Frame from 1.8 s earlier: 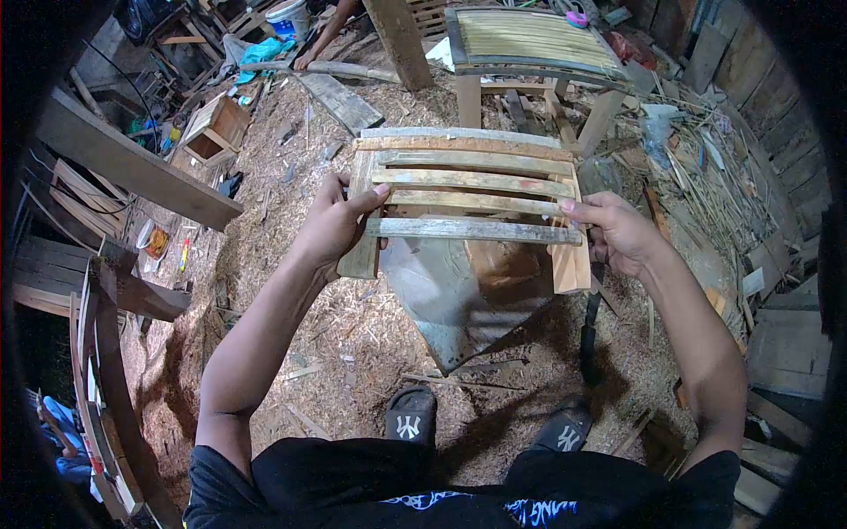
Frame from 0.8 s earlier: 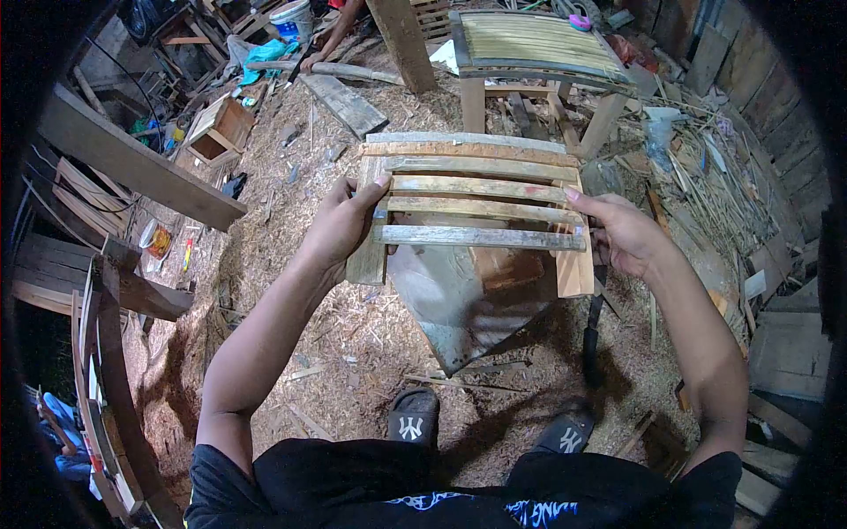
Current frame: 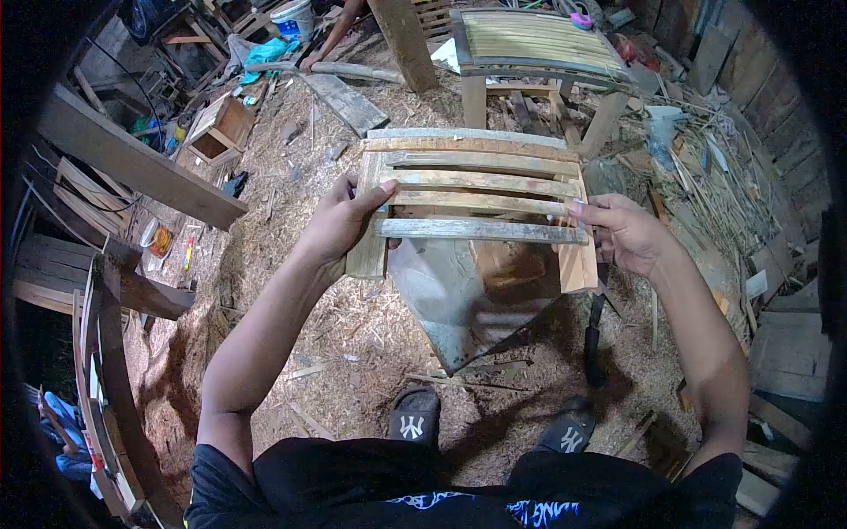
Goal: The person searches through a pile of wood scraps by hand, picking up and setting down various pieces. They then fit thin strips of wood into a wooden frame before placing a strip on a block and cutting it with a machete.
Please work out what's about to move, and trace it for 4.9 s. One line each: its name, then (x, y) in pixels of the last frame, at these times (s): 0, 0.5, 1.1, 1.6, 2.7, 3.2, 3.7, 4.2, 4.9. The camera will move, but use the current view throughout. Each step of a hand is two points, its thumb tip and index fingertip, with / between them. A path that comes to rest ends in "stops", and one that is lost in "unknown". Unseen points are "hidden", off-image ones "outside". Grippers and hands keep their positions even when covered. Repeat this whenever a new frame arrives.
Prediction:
slatted wooden frame: (474, 197) (475, 198) (476, 199) (476, 203) (474, 207) (475, 193) (493, 172) (585, 133) (571, 135)
left hand: (391, 176)/(386, 181) (396, 179)/(382, 178) (399, 179)/(387, 176) (405, 189)/(385, 181) (407, 195)/(381, 180) (364, 169)/(383, 172) (376, 146)/(403, 151) (503, 95)/(517, 107) (512, 106)/(519, 113)
right hand: (570, 201)/(564, 212) (566, 200)/(561, 211) (576, 185)/(558, 210) (561, 211)/(557, 219) (557, 216)/(559, 223) (586, 180)/(566, 197) (602, 177)/(577, 191) (671, 146)/(652, 151) (639, 133)/(625, 138)

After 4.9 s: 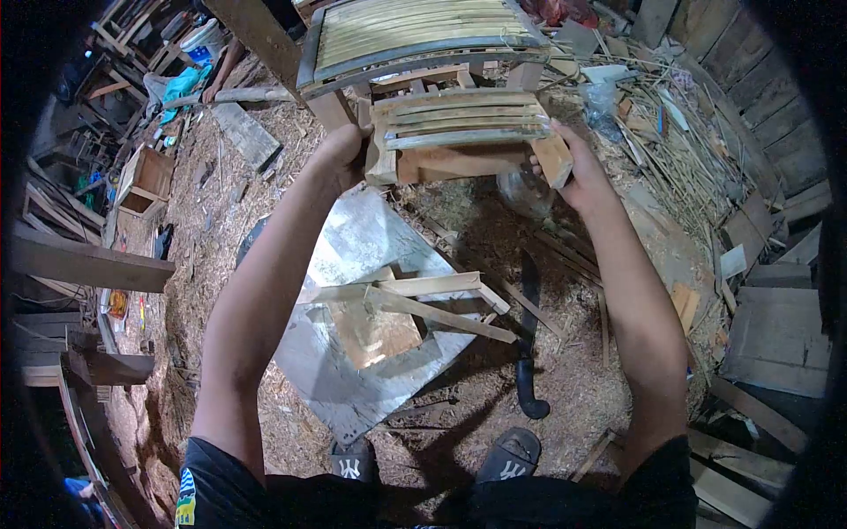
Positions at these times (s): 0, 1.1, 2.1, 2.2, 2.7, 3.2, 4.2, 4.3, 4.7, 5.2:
long pale bamboo strip: (390, 288) (390, 288) (387, 280) (384, 279) (384, 271) (366, 275) (293, 302) (289, 306) (287, 299) (292, 291)
square silvery-grey board: (364, 311) (364, 311) (364, 311) (364, 311) (369, 310) (353, 312) (296, 332) (295, 334) (298, 332) (294, 338)
left hand: (370, 122)/(385, 125) (367, 116)/(389, 118) (276, 254)/(284, 242) (273, 257)/(278, 247) (273, 310)/(237, 276) (277, 353)/(263, 330) (222, 356)/(218, 338) (214, 350)/(209, 336) (204, 330)/(199, 315) (208, 332)/(203, 313)
right hand: (555, 117)/(537, 126) (554, 128)/(540, 142) (476, 270)/(484, 247) (473, 267)/(480, 252) (457, 273)/(460, 288) (430, 279)/(428, 286) (338, 313)/(347, 319) (331, 313)/(336, 321) (335, 302)/(335, 309) (347, 278)/(348, 285)

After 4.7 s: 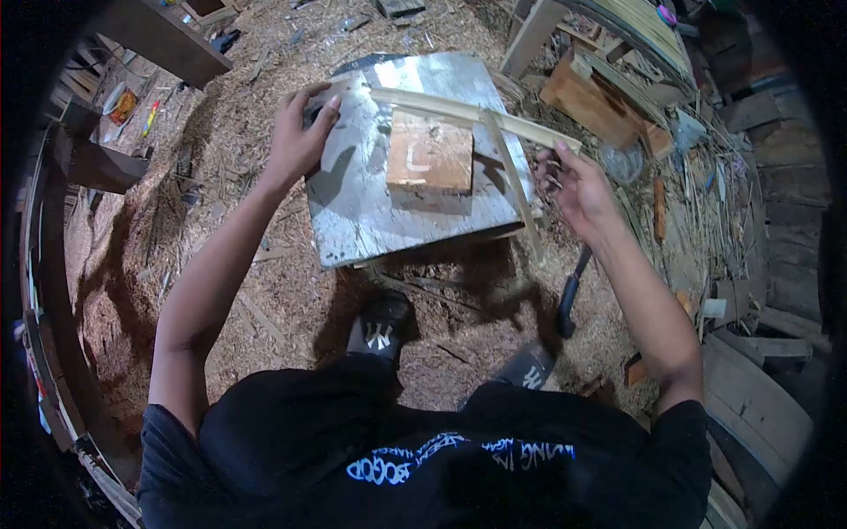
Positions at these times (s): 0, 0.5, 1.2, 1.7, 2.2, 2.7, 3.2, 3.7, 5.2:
long pale bamboo strip: (476, 114) (478, 110) (550, 80) (608, 97) (646, 96) (656, 97) (655, 101) (651, 90) (601, 197)
left hand: (334, 98)/(324, 84) (356, 97)/(348, 80) (415, 47)/(411, 36) (559, 43)/(556, 53) (608, 43)/(601, 49) (626, 38)/(617, 51) (625, 44)/(619, 57) (618, 35)/(612, 43) (543, 61)/(538, 73)
right hand: (560, 138)/(543, 145) (575, 129)/(554, 135) (646, 133)/(636, 120) (703, 162)/(689, 145) (714, 156)/(710, 147) (721, 158)/(719, 154) (720, 158)/(717, 153) (718, 156)/(714, 148) (650, 247)/(653, 253)

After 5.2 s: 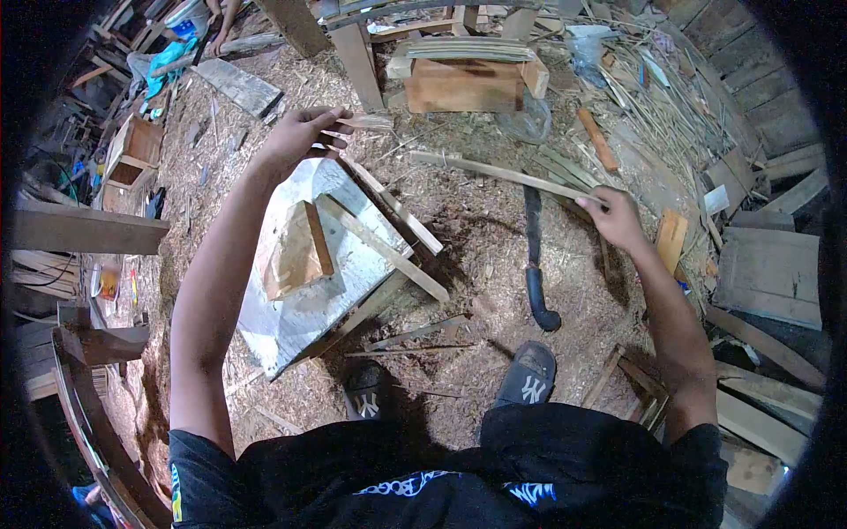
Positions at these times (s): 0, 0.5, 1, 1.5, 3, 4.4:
long pale bamboo strip: (510, 175) (488, 95) (493, 43) (489, 51) (477, 52) (474, 42)
left hand: (337, 105)/(350, 114) (372, 68)/(377, 75) (393, 37)/(393, 39) (402, 45)/(397, 46) (406, 50)/(399, 49) (402, 44)/(391, 43)
right hand: (582, 197)/(593, 200) (600, 120)/(600, 115) (587, 49)/(592, 52) (575, 54)/(582, 61) (541, 57)/(556, 65) (551, 46)/(559, 47)

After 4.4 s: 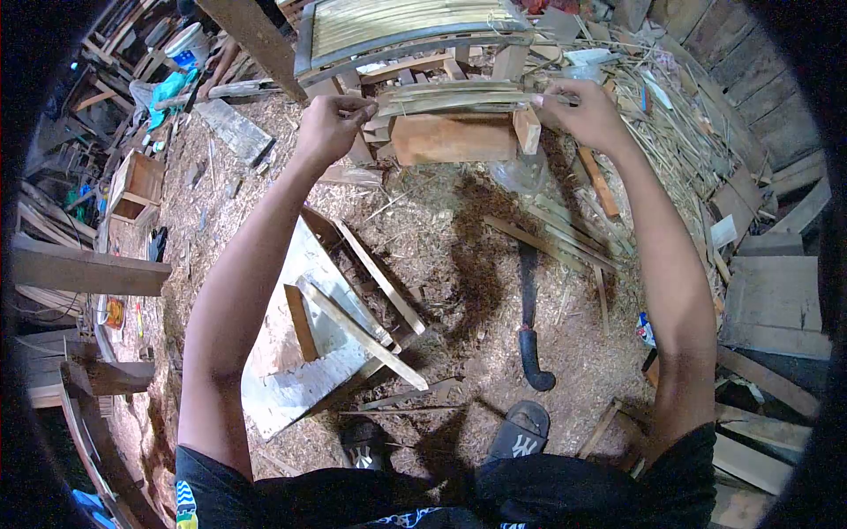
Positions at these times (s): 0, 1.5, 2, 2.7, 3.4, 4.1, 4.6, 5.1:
long pale bamboo strip: (454, 98) (254, 306) (264, 324) (272, 317) stops
black-handled machete: (528, 309) (531, 306) (494, 268) (268, 306) (272, 313) (261, 272) (257, 311) (278, 309)
left hand: (375, 105)/(365, 103) (212, 364)/(213, 351) (231, 381)/(233, 380) (254, 401)/(243, 378) (262, 403)/(248, 356) stops
right hand: (541, 96)/(551, 95) (520, 339)/(534, 330) (489, 314)/(487, 325) (307, 367)/(292, 322) (327, 370)/(296, 336) (317, 359)/(291, 320) (301, 376)/(289, 335) (307, 352)/(302, 322)

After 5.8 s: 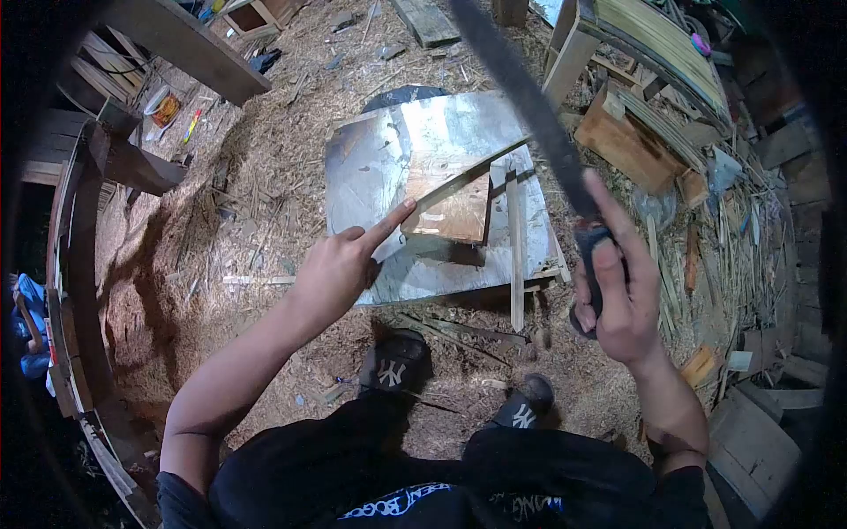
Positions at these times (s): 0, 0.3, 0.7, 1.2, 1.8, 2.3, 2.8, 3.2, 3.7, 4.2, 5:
black-handled machete: (545, 130) (494, 189) (547, 133) (563, 128) (526, 138) (502, 173) (487, 175) (507, 147) (506, 172) (516, 188) (558, 134)
left hand: (370, 266)/(408, 200) (370, 265)/(412, 200) (368, 264)/(410, 201) (368, 261)/(411, 199) (369, 260)/(407, 195) (391, 233)/(414, 192) (382, 224)/(409, 185) (371, 248)/(412, 185) stops
right hand: (603, 237)/(587, 183) (548, 256)/(532, 215) (585, 258)/(581, 201) (613, 227)/(592, 176) (591, 227)/(568, 177) (557, 250)/(544, 211) (542, 247)/(529, 205) (555, 246)/(548, 195) (550, 227)/(534, 189) (555, 223)/(533, 195) (556, 232)/(547, 180)

